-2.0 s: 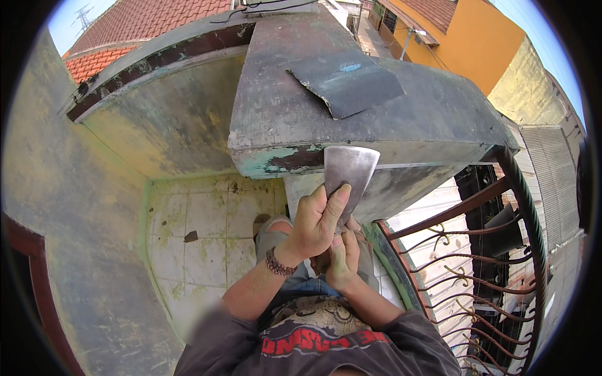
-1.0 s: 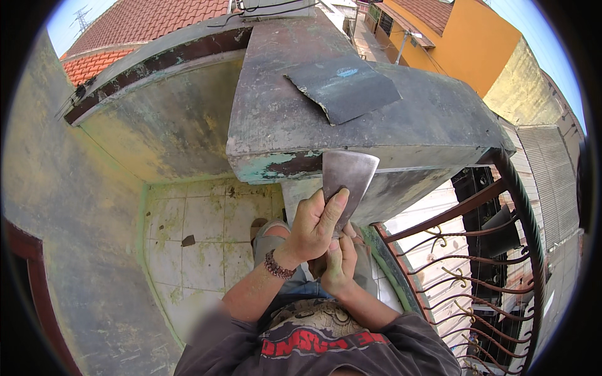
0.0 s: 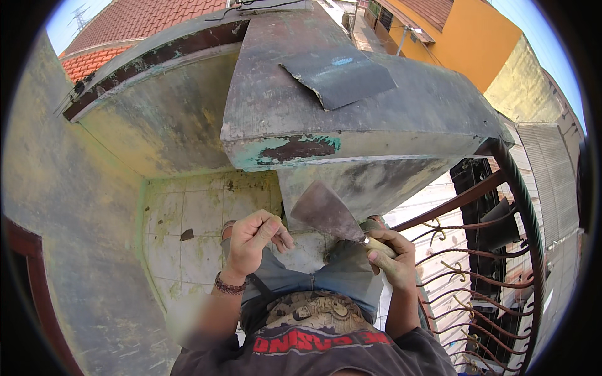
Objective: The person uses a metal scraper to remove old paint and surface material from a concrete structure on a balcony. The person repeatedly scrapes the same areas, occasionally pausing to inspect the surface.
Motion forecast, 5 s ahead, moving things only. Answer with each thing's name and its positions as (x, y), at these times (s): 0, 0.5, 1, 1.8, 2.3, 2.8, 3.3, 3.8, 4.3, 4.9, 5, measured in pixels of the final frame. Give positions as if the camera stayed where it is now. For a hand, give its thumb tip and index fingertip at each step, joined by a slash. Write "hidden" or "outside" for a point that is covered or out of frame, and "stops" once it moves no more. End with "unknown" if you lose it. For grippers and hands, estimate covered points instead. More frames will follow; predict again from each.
metal scraper with wooden handle: (343, 224) (351, 230) (384, 216) (404, 167) (396, 167) (395, 170) (394, 169) (399, 170) (387, 170) (401, 178) (393, 172)
left hand: (276, 220)/(283, 229) (303, 219)/(306, 221) (323, 220)/(321, 219) unknown
right hand: (368, 253)/(370, 235) (381, 256)/(389, 231) (527, 220)/(502, 204) (538, 267)/(491, 242) (531, 264)/(481, 235) (524, 275)/(474, 237) (525, 283)/(476, 240) (518, 299)/(470, 247) (516, 292)/(463, 243) (521, 287)/(471, 243) (522, 282)/(469, 238)

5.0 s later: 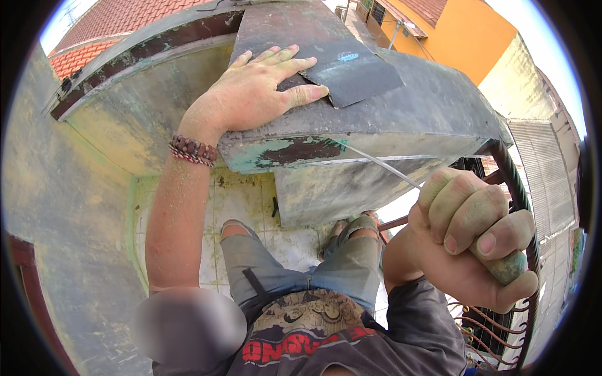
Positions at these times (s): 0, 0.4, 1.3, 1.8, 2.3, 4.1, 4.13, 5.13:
metal scraper with wooden handle: (414, 183) (427, 196) (426, 181) (416, 179) (401, 173) (428, 193) stops
right hand: (531, 293)/(491, 256) (521, 307)/(485, 269) (531, 297)/(495, 258) (527, 295)/(487, 255) (529, 271)/(478, 235) (516, 256)/(482, 249) (519, 257)/(485, 250) (510, 264)/(478, 252)

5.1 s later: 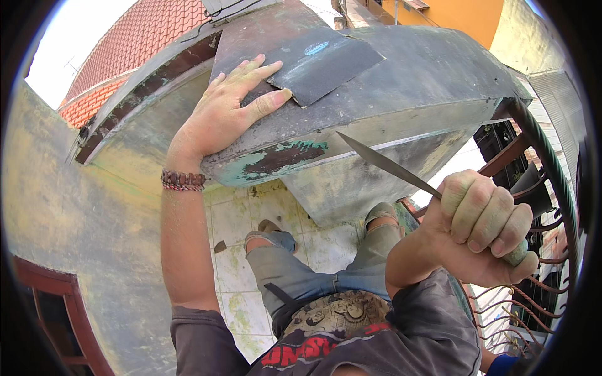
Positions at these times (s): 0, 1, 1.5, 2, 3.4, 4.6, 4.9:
metal scraper with wooden handle: (423, 185) (398, 182) (405, 184) (414, 183) (422, 191) (427, 194) (398, 185)
right hand: (533, 263)/(489, 249) (533, 240)/(485, 230) (532, 262)/(484, 244) (530, 274)/(486, 253) (516, 285)/(485, 270) (521, 293)/(476, 264) (515, 281)/(471, 259)

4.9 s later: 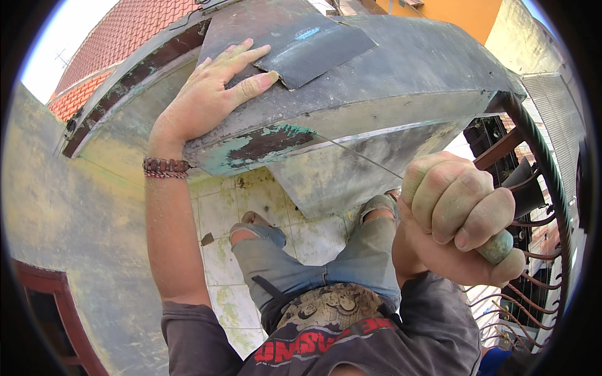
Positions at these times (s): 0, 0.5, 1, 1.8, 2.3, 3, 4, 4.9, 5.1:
metal scraper with wooden handle: (393, 173) (395, 177) (393, 182) (404, 186) (403, 183) (366, 185) (396, 176) (396, 177) (401, 176)
right hand: (517, 275)/(470, 253) (506, 277)/(461, 256) (508, 267)/(459, 251) (503, 275)/(469, 259) (501, 267)/(465, 252) (481, 240)/(435, 235) (514, 283)/(466, 252) (503, 268)/(460, 247) (517, 270)/(466, 247)

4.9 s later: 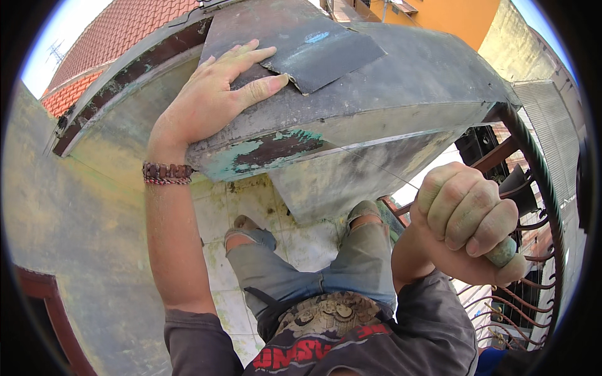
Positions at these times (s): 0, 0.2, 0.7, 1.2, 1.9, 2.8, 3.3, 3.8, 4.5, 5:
metal scraper with wooden handle: (412, 185) (415, 184) (418, 185) (409, 185) (409, 186) (393, 192) (385, 186) (366, 244) (402, 187) (391, 171)
right hand: (510, 267)/(472, 250) (522, 268)/(476, 250) (525, 279)/(479, 252) (521, 267)/(476, 250) (513, 267)/(468, 248) (503, 257)/(455, 244) (495, 220)/(451, 214) (376, 225)/(377, 225) (434, 240)/(432, 209) (428, 210)/(428, 180)

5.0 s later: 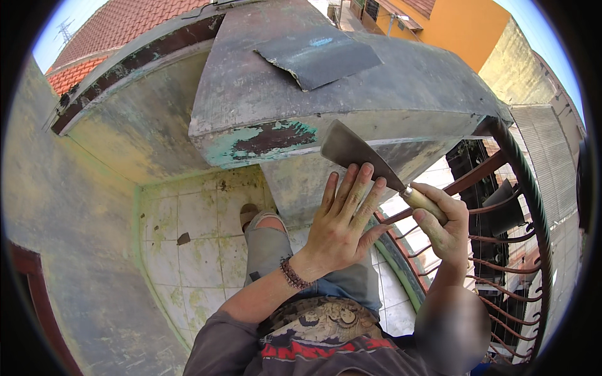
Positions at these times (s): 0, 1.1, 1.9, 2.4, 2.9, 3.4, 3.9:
metal scraper with wooden handle: (381, 172) (363, 191) (343, 187) (344, 185) (345, 184) (348, 184) (350, 179)
left hand: (386, 230)/(380, 178) (379, 232)/(371, 183) (331, 191)/(330, 201) (338, 190)/(331, 202) (339, 191)/(330, 203) (336, 189)/(331, 200) (342, 187)/(339, 195)
right hand: (414, 212)/(416, 183) (378, 238)/(381, 210) (336, 233)/(333, 206) (335, 235)/(331, 208) (337, 237)/(329, 210) (336, 234)/(333, 210) (344, 234)/(336, 208)

